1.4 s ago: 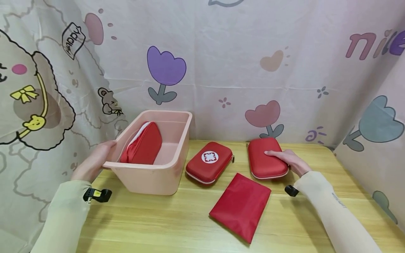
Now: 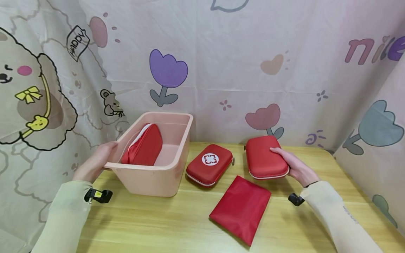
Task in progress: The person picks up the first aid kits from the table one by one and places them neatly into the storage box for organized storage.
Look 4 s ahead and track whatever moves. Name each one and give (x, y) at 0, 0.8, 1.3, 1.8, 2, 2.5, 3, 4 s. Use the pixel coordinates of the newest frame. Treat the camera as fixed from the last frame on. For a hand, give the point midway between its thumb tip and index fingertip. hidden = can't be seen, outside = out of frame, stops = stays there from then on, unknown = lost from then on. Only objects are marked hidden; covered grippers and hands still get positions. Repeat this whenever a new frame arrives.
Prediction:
plain red hard-shell case: (266, 157) (259, 148) (252, 141) (242, 137) (239, 135) (226, 129) (210, 124) (187, 124)
right hand: (268, 151) (262, 140) (257, 132) (248, 127) (243, 125) (230, 120) (214, 116) (192, 115)

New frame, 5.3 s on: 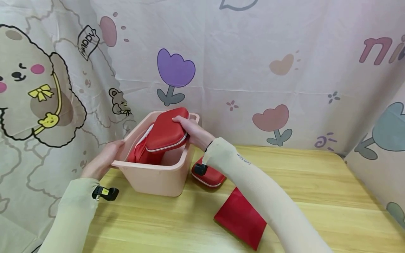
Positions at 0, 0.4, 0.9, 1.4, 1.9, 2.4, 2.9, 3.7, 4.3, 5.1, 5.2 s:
plain red hard-shell case: (168, 130) (166, 135) (162, 141) (162, 145) (170, 154) stops
right hand: (170, 120) (166, 123) (159, 129) (160, 134) (153, 131) unknown

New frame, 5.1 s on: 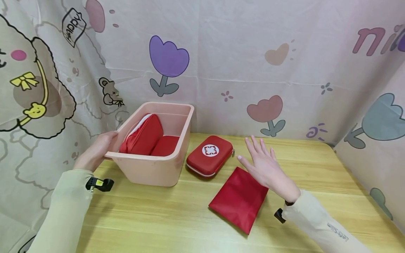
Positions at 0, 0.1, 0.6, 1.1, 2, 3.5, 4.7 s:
flat red fabric pouch: (240, 200) (240, 200) (240, 200) (240, 200) (246, 197) (250, 194) (257, 191)

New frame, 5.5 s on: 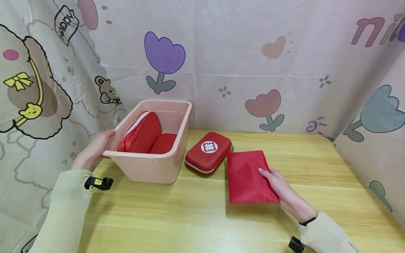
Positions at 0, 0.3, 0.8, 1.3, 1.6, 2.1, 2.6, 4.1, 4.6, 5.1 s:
flat red fabric pouch: (251, 176) (251, 171) (249, 161) (248, 153) (247, 147) (243, 140) (237, 134) (209, 121) (202, 119) (196, 116)
right hand: (256, 170) (257, 165) (257, 154) (257, 146) (256, 141) (252, 133) (246, 126) (219, 115) (211, 113) (206, 109)

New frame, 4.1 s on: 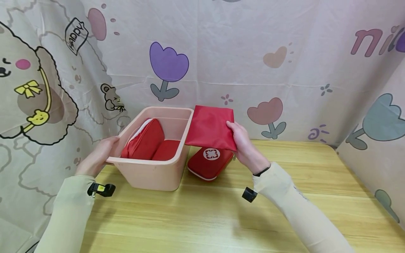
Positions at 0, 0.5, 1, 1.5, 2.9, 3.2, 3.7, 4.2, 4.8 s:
flat red fabric pouch: (212, 127) (205, 125) (199, 122) (193, 120) (172, 124) (168, 126) (164, 133) (159, 137) (156, 140)
right hand: (222, 122) (214, 120) (208, 116) (202, 114) (181, 115) (176, 116) (167, 120) (162, 124) (154, 129)

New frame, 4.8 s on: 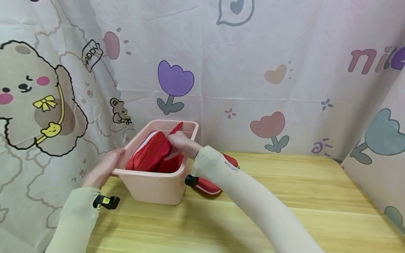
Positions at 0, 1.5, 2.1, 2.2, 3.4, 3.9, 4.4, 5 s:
flat red fabric pouch: (163, 150) (168, 161) stops
right hand: (160, 140) (154, 141) (163, 142) (164, 142) (188, 143) unknown

